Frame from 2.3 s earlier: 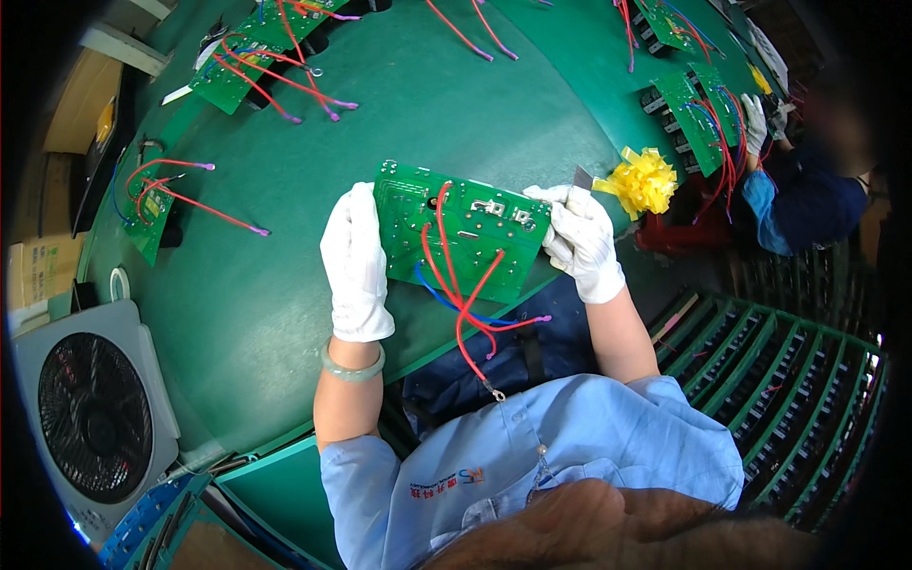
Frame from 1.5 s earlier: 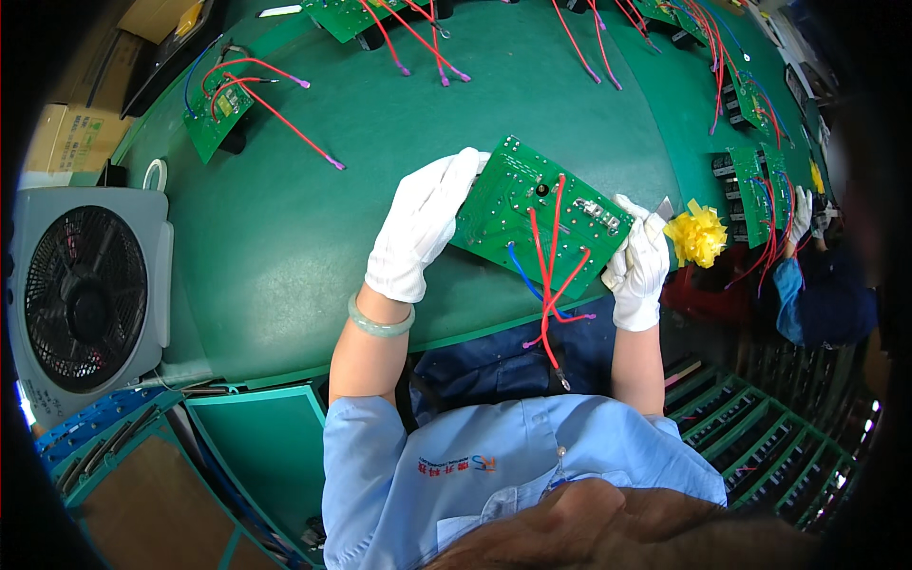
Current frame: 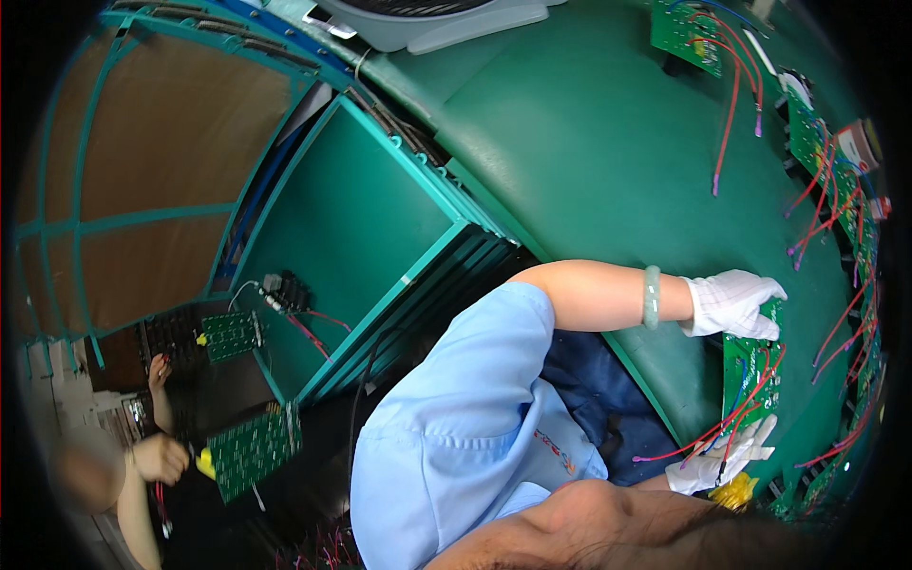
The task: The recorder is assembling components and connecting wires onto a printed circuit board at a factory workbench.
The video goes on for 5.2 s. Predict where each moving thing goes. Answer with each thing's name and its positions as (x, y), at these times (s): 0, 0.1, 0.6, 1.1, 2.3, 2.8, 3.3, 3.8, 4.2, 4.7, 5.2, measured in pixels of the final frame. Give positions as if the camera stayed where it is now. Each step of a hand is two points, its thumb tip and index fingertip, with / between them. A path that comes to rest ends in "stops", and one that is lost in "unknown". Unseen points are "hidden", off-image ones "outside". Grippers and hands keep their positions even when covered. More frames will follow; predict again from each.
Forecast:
green circuit board with capacitors and wires: (751, 373) (755, 378) (753, 378) (754, 378) (755, 373) (755, 373) (754, 375) (754, 371) (753, 373) (753, 370) (736, 356)
left hand: (771, 341)/(777, 295) (775, 342)/(778, 297) (772, 340)/(777, 298) (774, 344)/(778, 300) (788, 320)/(759, 316) (788, 320)/(758, 316) (786, 321)/(758, 320) (786, 319)/(758, 316) (785, 322)/(758, 313) (785, 319)/(758, 308) (771, 297)/(768, 284)
right hand: (758, 441)/(773, 436) (760, 444)/(773, 438) (764, 449)/(773, 424) (762, 462)/(771, 432) (746, 448)/(767, 429) (754, 443)/(769, 425) (752, 446)/(767, 429) (755, 444)/(769, 427) (758, 463)/(770, 431) (757, 460)/(769, 429) (735, 434)/(751, 424)

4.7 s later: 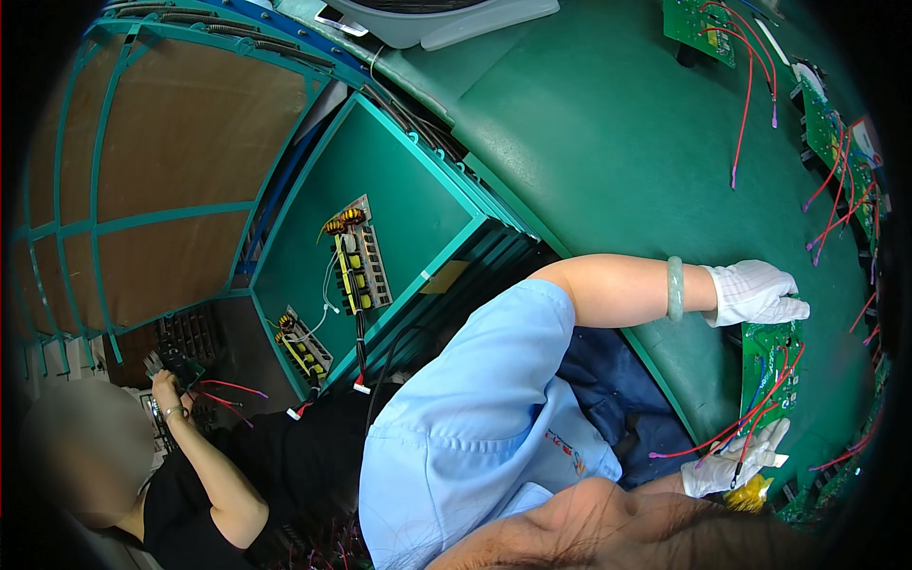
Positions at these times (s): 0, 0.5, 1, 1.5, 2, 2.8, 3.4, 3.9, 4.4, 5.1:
green circuit board with capacitors and wires: (771, 369) (755, 355) (761, 361) (758, 374) (759, 375) (758, 370) (763, 393) (761, 394) (758, 393) (756, 385)
left hand: (803, 317)/(776, 306) (789, 294)/(786, 281) (759, 297)/(799, 287) (767, 328)/(814, 310) (769, 330)/(812, 315) (763, 312)/(792, 326) (754, 329)/(762, 325) (756, 347)/(746, 330) (746, 342)/(742, 327) (762, 369)/(786, 324)
right hand: (772, 463)/(786, 430) (752, 435)/(767, 425) (759, 447)/(774, 427) (755, 450)/(770, 434) (758, 450)/(772, 435) (753, 430)/(777, 416) (771, 444)/(780, 431) (769, 443)/(780, 432) (771, 439)/(778, 433) (755, 441)/(756, 426)

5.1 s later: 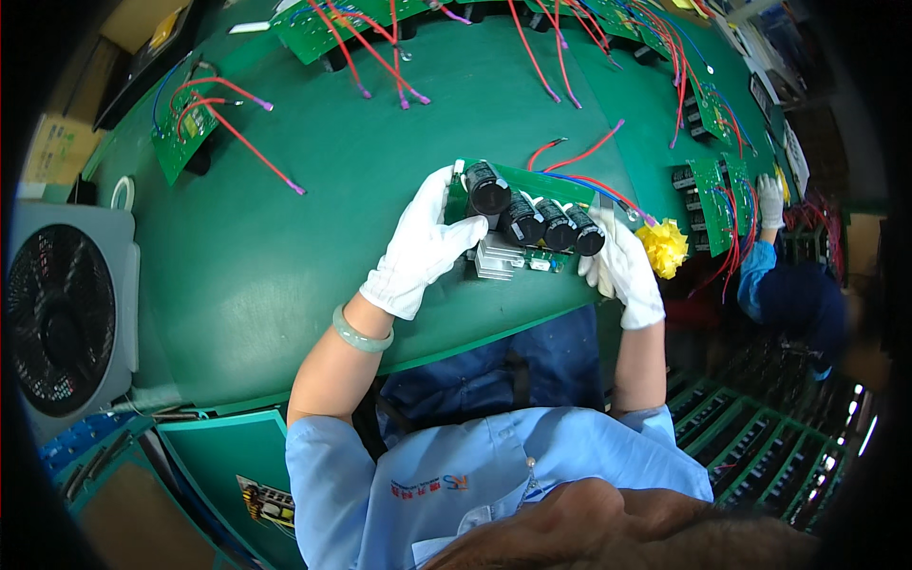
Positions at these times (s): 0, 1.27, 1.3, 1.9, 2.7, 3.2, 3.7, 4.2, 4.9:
green circuit board with capacitors and wires: (523, 221) (508, 226) (509, 228) (500, 233) (489, 231) (471, 223) stops
flat metal blade: hidden (569, 164) (559, 170) (577, 156) (544, 305) (517, 254) stops
left hand: (493, 225)/(469, 165) (461, 223)/(460, 164) (461, 225)/(460, 166) (464, 227)/(451, 169) (444, 211)/(436, 168) (429, 211)/(423, 168) stops
right hand: (593, 229)/(580, 220) (591, 180)/(587, 147) (587, 185)/(581, 152) (594, 178)/(595, 136) (574, 307)/(574, 274) (547, 286)/(550, 258) (539, 284)/(543, 252) stops

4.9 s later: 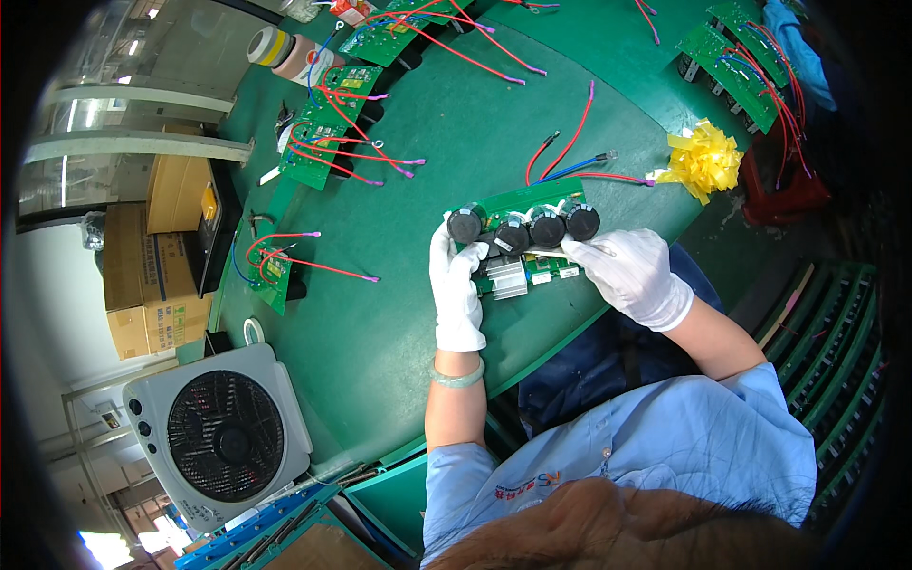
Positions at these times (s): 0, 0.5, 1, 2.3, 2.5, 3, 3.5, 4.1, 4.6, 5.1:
flat metal blade: (549, 252) (607, 243) (609, 240) (588, 298) (605, 301) (616, 323) (597, 346) (608, 243) (609, 242) (609, 251)
left hand: (477, 249)/(457, 213) (478, 238)/(460, 213) (481, 236)/(461, 215) (500, 227)/(477, 214) (498, 233)/(472, 216) (503, 237)/(473, 214) (501, 238)/(469, 213) (500, 227)/(471, 213) stops
right hand: (593, 266)/(572, 244) (641, 254)/(631, 232) (639, 249)/(630, 230) (609, 308)/(603, 294) (630, 307)/(626, 294) (623, 310)/(607, 303) (609, 334)/(583, 319) (622, 256)/(618, 229) (631, 248)/(614, 227) (633, 251)/(611, 230)

